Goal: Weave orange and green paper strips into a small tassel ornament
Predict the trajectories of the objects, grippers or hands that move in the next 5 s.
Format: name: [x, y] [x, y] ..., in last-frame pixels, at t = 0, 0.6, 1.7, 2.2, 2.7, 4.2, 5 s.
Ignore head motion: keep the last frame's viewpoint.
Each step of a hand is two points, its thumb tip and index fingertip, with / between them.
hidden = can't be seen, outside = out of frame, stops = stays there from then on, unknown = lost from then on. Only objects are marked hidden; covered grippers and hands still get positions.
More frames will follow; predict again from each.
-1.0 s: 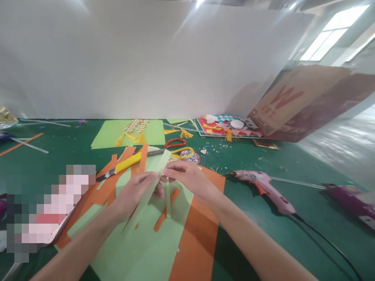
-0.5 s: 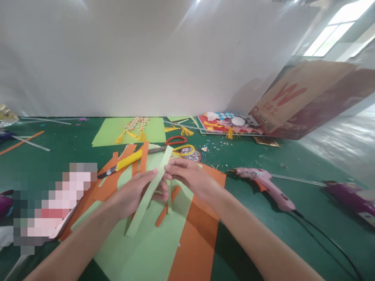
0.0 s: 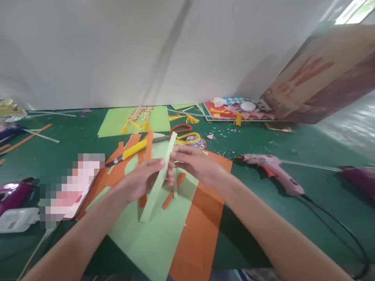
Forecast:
long light green paper strip: [159, 178] [161, 173] [159, 167] [158, 168] [159, 169] [164, 173] [159, 179]
left hand: [169, 159]/[172, 168] [175, 164]/[173, 171] [167, 158]/[168, 173] [167, 159]/[169, 172] [166, 158]/[169, 172] [177, 169]/[172, 181] [176, 167]/[170, 179]
right hand: [168, 153]/[173, 161] [167, 154]/[171, 161] [180, 161]/[169, 168] unknown

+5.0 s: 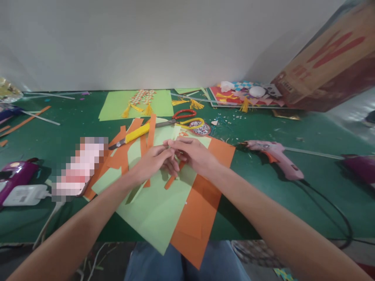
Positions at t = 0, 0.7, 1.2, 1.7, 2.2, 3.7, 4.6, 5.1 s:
long light green paper strip: [161, 160] [158, 161] [156, 163] [158, 167] [156, 165] [157, 166] [161, 172] [161, 170]
right hand: [167, 141]/[169, 149] [172, 136]/[170, 141] [168, 141]/[175, 147] [166, 139]/[177, 149] [166, 141]/[180, 151] [168, 141]/[173, 148] [172, 137]/[176, 143] [168, 142]/[178, 149]

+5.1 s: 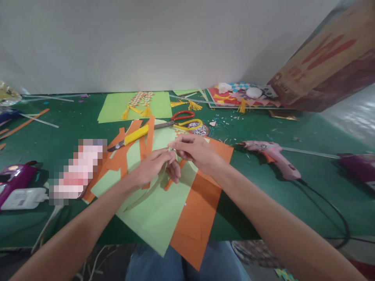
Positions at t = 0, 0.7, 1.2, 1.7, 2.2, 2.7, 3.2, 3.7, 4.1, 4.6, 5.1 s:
long light green paper strip: [161, 172] [161, 170] [164, 163] [166, 159] [168, 155] [170, 150] [176, 144] [174, 142] [174, 142] [174, 142] [175, 137]
left hand: [179, 152]/[170, 164] [174, 152]/[169, 163] [177, 151]/[168, 163] [178, 154]/[170, 164] [176, 154]/[170, 162] [177, 153]/[169, 164] [177, 154]/[173, 163] [181, 152]/[179, 164] [176, 154]/[176, 165] [176, 153]/[168, 164] [175, 151]/[169, 163]
right hand: [167, 143]/[177, 151] [165, 145]/[174, 151] [168, 141]/[178, 147] [166, 140]/[177, 148] [168, 140]/[180, 148] [167, 139]/[182, 147] [170, 134]/[185, 146] [165, 141]/[180, 150] stops

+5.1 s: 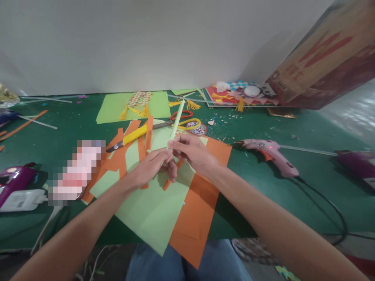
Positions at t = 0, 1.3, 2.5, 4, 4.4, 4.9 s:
long light green paper strip: [172, 137] [173, 130] [175, 125] [176, 120] [176, 120] [172, 120]
left hand: [173, 151]/[167, 163] [174, 148]/[174, 161] [175, 147]/[175, 160] [172, 153]/[172, 165] stops
right hand: [163, 141]/[178, 149] [165, 140]/[174, 146] [166, 140]/[175, 145] [169, 137]/[178, 146] [169, 137]/[178, 145] [165, 139]/[175, 147]

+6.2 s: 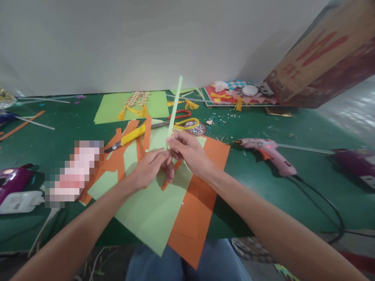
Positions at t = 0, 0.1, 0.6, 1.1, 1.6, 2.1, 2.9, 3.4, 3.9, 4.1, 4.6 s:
long light green paper strip: [173, 117] [172, 115] [177, 113] [168, 117] [155, 125] [152, 126] [149, 121] [151, 122] [152, 125] [150, 125] [146, 124]
left hand: [169, 154]/[166, 164] [167, 153]/[166, 164] [171, 151]/[167, 164] [160, 138]/[161, 155] [160, 140]/[158, 149] [157, 138]/[155, 147] [158, 136]/[156, 147] [161, 139]/[156, 151] [165, 139]/[157, 153] [162, 139]/[156, 151] [156, 138]/[153, 149]
right hand: [164, 137]/[175, 146] [163, 139]/[174, 148] [167, 136]/[176, 144] [160, 142]/[172, 150] [153, 155]/[170, 159] [155, 157]/[166, 161] [154, 159]/[168, 163] [162, 145]/[169, 153] [162, 149]/[170, 155] [160, 151]/[168, 157] [160, 155]/[170, 159]

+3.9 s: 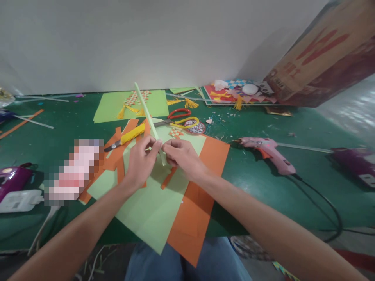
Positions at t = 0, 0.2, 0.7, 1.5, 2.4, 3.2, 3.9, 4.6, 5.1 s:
long light green paper strip: [151, 123] [149, 123] [145, 123] [145, 119] [160, 115] [178, 133] [174, 145] [165, 154] [167, 155]
left hand: [164, 138]/[156, 151] [162, 138]/[155, 150] [155, 136]/[153, 147] [157, 134]/[154, 145] [162, 140]/[163, 152] [167, 156]/[163, 164] [167, 155]/[166, 166] stops
right hand: [162, 147]/[170, 154] [160, 150]/[168, 156] [160, 154]/[170, 158] [153, 153]/[161, 160] [169, 138]/[170, 141] [173, 153]/[173, 156] [178, 149]/[185, 153] [171, 153]/[172, 156] [169, 154]/[184, 163]

